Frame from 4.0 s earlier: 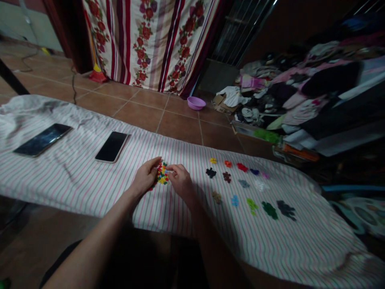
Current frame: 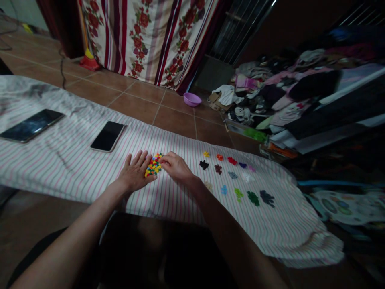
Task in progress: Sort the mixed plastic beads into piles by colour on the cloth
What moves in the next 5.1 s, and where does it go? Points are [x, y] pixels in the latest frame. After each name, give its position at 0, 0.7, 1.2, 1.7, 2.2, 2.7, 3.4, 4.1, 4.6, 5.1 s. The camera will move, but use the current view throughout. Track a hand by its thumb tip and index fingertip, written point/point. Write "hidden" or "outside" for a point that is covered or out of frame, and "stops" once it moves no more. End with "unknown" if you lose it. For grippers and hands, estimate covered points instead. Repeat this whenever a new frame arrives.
yellow plastic bead: hidden hidden hidden [166, 164] [198, 154] [209, 150] [209, 152] hidden hidden hidden
yellow plastic bead: hidden hidden hidden hidden hidden hidden hidden hidden [160, 161] [203, 153]
right hand: [163, 164]/[158, 164] [163, 168]/[157, 166] [161, 167]/[157, 167] [165, 165]/[163, 164] [198, 156]/[195, 154] [212, 152]/[209, 150] [212, 152]/[208, 150] [159, 167]/[153, 165] [161, 165]/[158, 164] [204, 155]/[202, 153]

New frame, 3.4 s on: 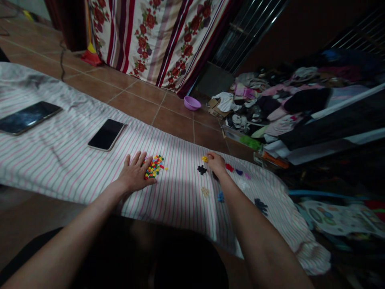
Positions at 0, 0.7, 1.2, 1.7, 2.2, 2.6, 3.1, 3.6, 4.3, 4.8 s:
yellow plastic bead: hidden hidden [159, 164] [202, 157] [205, 157] [207, 156] hidden hidden hidden hidden
right hand: [210, 157]/[206, 155] [158, 170]/[152, 167] [160, 167]/[157, 167] [202, 159]/[201, 158] unknown

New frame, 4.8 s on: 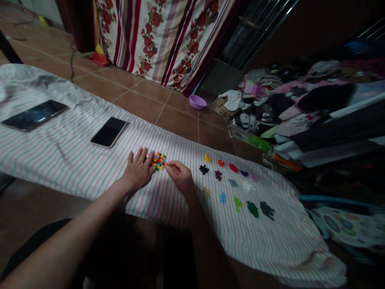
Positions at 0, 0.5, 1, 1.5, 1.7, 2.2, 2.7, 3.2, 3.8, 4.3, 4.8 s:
yellow plastic bead: [165, 165] [178, 166] [209, 160] [211, 155] [209, 157] hidden hidden hidden hidden hidden hidden
yellow plastic bead: hidden hidden hidden hidden hidden hidden [165, 168] [170, 168] [187, 162] [209, 156] [206, 157]
left hand: [154, 166]/[152, 153] [168, 169]/[166, 156] [162, 169]/[160, 156] [162, 170]/[159, 156] [162, 170]/[159, 157] [159, 170]/[156, 155] [151, 170]/[149, 155] [155, 173]/[154, 156] [160, 173]/[159, 158] stops
right hand: [166, 167]/[165, 167] [179, 167]/[178, 165] [210, 161]/[209, 159] [212, 157]/[209, 154] [211, 157]/[207, 156] [201, 153]/[198, 150] [165, 168]/[165, 167] [172, 170]/[170, 168] [188, 164]/[185, 161] [210, 157]/[209, 156] [208, 157]/[204, 156]

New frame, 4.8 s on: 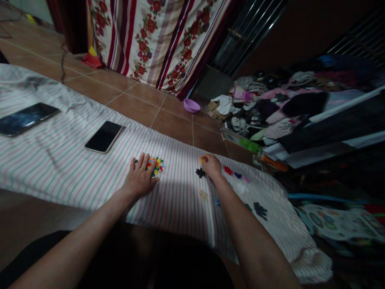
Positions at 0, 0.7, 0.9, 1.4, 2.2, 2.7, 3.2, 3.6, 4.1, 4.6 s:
yellow plastic bead: hidden hidden hidden hidden hidden [186, 158] [211, 164] [210, 160] [207, 161] hidden
left hand: [157, 177]/[154, 161] [152, 177]/[149, 159] stops
right hand: [204, 160]/[200, 159] [167, 168]/[164, 165] [163, 168]/[160, 165] [158, 170]/[155, 169] [155, 172]/[155, 174] [187, 159]/[186, 159] [212, 165]/[211, 163] [211, 161]/[210, 160] [210, 162]/[206, 160] [207, 157]/[204, 153]

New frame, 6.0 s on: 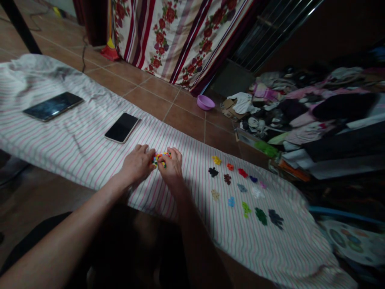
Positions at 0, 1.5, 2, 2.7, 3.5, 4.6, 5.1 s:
yellow plastic bead: hidden [174, 158] [215, 158] [219, 161] hidden hidden hidden
left hand: [153, 164]/[154, 154] [155, 161]/[157, 156] [160, 156]/[161, 156] [159, 156]/[159, 155] [156, 158]/[158, 156] [154, 158]/[157, 157] [152, 156]/[155, 155]
right hand: [160, 162]/[158, 162] [176, 158]/[174, 157] [217, 160]/[216, 156] [221, 162]/[218, 160] [206, 159]/[202, 156] unknown

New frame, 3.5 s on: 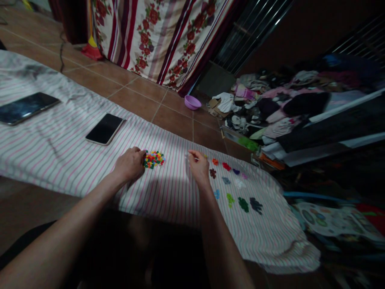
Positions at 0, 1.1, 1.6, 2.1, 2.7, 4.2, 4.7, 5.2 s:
yellow plastic bead: hidden hidden hidden hidden hidden [188, 155] [210, 153] [206, 155]
left hand: [142, 158]/[145, 156] [140, 158]/[143, 157] [138, 156]/[141, 155] [136, 158]/[137, 156] [135, 158]/[135, 156] [142, 146]/[144, 146] [143, 146]/[145, 146] [147, 146]/[148, 146]

